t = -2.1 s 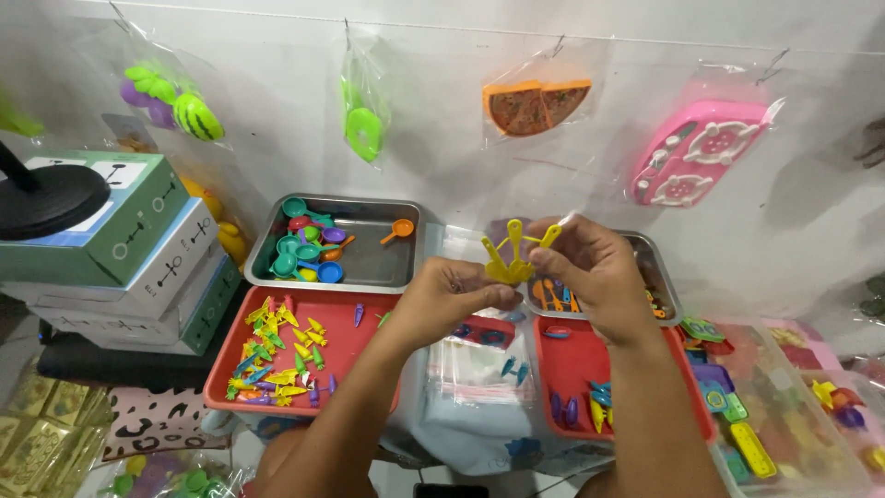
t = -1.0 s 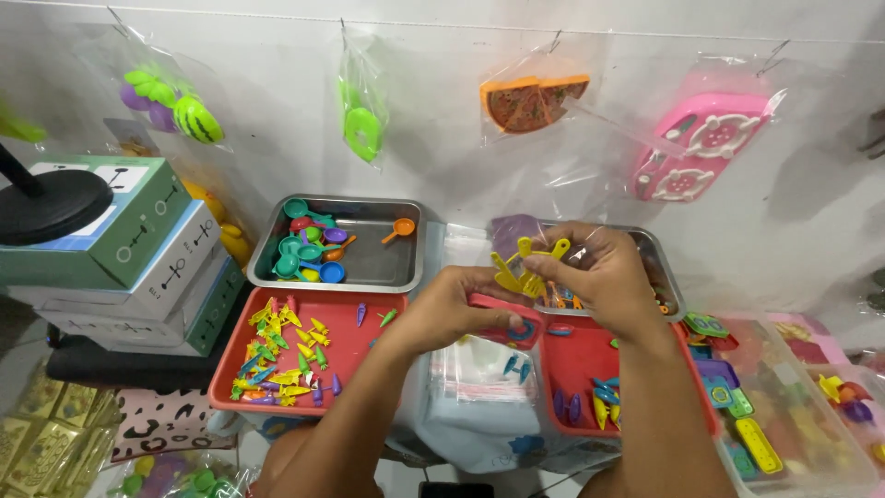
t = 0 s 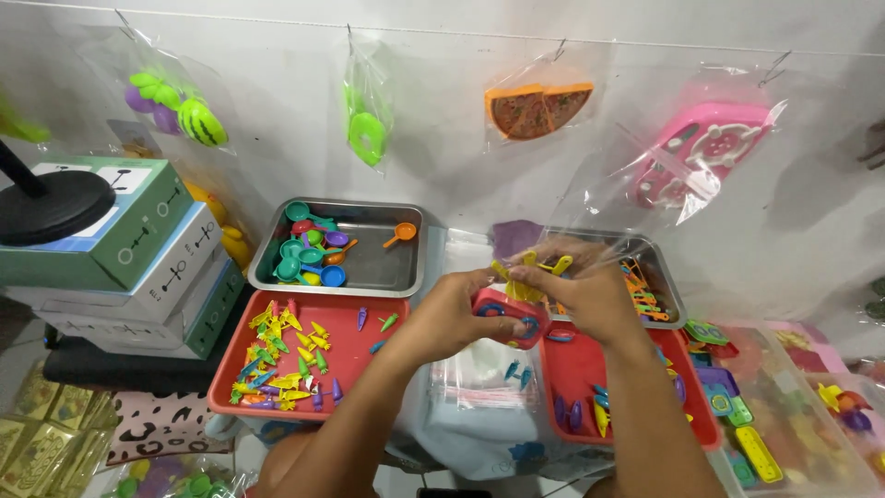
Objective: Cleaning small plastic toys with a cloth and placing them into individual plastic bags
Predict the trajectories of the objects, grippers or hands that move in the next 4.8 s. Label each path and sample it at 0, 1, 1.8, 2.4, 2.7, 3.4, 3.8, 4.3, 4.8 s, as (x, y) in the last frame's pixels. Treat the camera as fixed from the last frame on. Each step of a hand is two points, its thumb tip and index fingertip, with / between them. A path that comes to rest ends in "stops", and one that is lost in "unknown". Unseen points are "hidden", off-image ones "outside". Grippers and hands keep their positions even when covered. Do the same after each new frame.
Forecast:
clear plastic bag: (595, 228) (599, 228) (589, 213) (565, 210) (569, 208) (587, 216) (582, 228) (580, 243) (584, 222)
bunch of yellow toy utensils: (526, 278) (521, 275) (516, 270) (512, 268) (519, 274) (513, 271) (508, 263) (515, 277) (523, 274)
left hand: (525, 341)/(519, 293) (520, 332)/(513, 305) (509, 317)/(514, 292) (510, 312)/(517, 282) (513, 318)/(521, 280) (510, 314)/(519, 290) (509, 307)/(504, 289) (512, 313)/(511, 287) (513, 309)/(511, 273)
right hand: (508, 276)/(515, 264) (540, 268)/(539, 246) (549, 266)/(553, 254) (547, 260)/(545, 230) (541, 267)/(534, 232) (541, 279)/(536, 262) (541, 283)/(538, 269) (524, 279)/(528, 275) (535, 262)/(537, 251)

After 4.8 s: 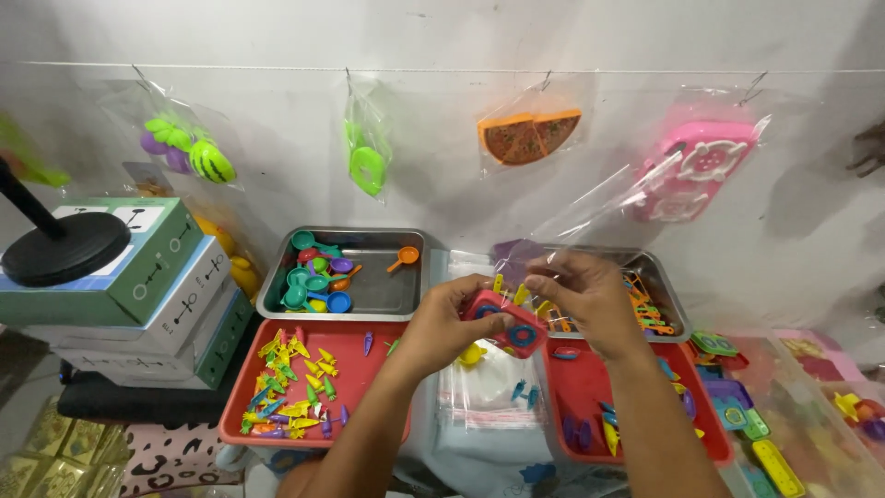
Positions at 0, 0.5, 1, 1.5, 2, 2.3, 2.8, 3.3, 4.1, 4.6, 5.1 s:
clear plastic bag: (574, 242) (576, 278) (570, 284) (578, 270) (585, 280) (588, 294) (602, 286) (589, 314) (549, 202) (536, 247) (491, 276)
red toy stove: (506, 324) (514, 326) (510, 324) (508, 324) (509, 320) (505, 321) (512, 317) (504, 307) (506, 297) (522, 335) (490, 337)
bunch of yellow toy utensils: (519, 295) (526, 301) (520, 296) (524, 297) (520, 292) (516, 293) (521, 286) (514, 280) (521, 275) (531, 317) (483, 307)
left hand: (509, 330)/(507, 294) (515, 331)/(517, 288) (509, 324)/(511, 280) (511, 323)/(511, 275) (511, 321)/(511, 273) (511, 320)/(511, 272) (511, 313)/(508, 266) (498, 290)/(488, 277) (499, 287)/(484, 273) (513, 340)/(512, 290) (484, 297)/(483, 259)
right hand: (530, 282)/(531, 271) (535, 285)/(535, 284) (537, 295)/(532, 293) (535, 290)/(534, 274) (539, 302)/(534, 280) (537, 300)/(534, 282) (540, 295)/(544, 279) (560, 287)/(543, 281) (548, 278)/(545, 281) (559, 276)/(550, 268) (508, 297)/(509, 282)

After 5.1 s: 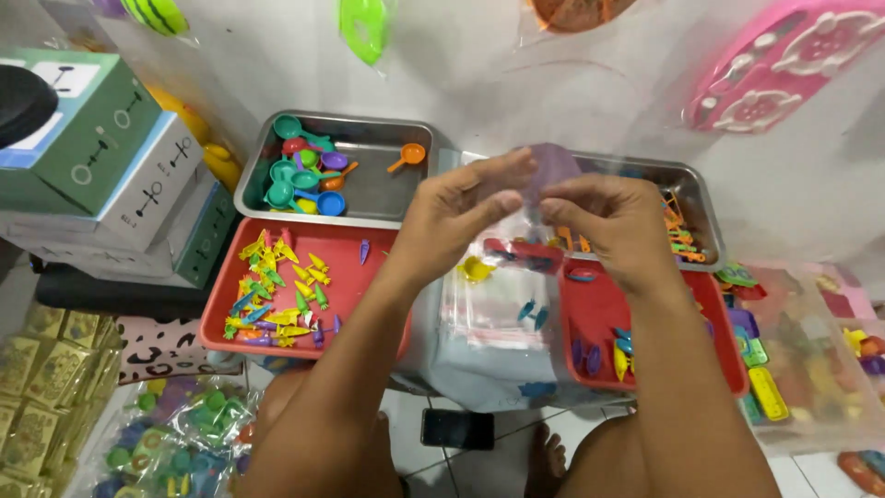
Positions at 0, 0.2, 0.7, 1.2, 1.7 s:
clear plastic bag: (532, 180) (503, 179) (432, 175) (432, 186) (480, 195)
red toy stove: (523, 255) (473, 255) (429, 206) (430, 217) (470, 227)
bunch of yellow toy utensils: (520, 218) (496, 211) (428, 192) (428, 202) hidden
yellow toy pot: (476, 270) (476, 270) (476, 270) (490, 266) (629, 170)
left hand: (526, 205)/(529, 156) (486, 160)/(499, 144) (415, 122)/(429, 101) (407, 121)/(424, 103) (478, 150)/(496, 137)
right hand: (547, 208)/(551, 189) (515, 223)/(514, 199) (515, 237)/(517, 228) (500, 259)/(500, 256) (651, 167)/(658, 151)

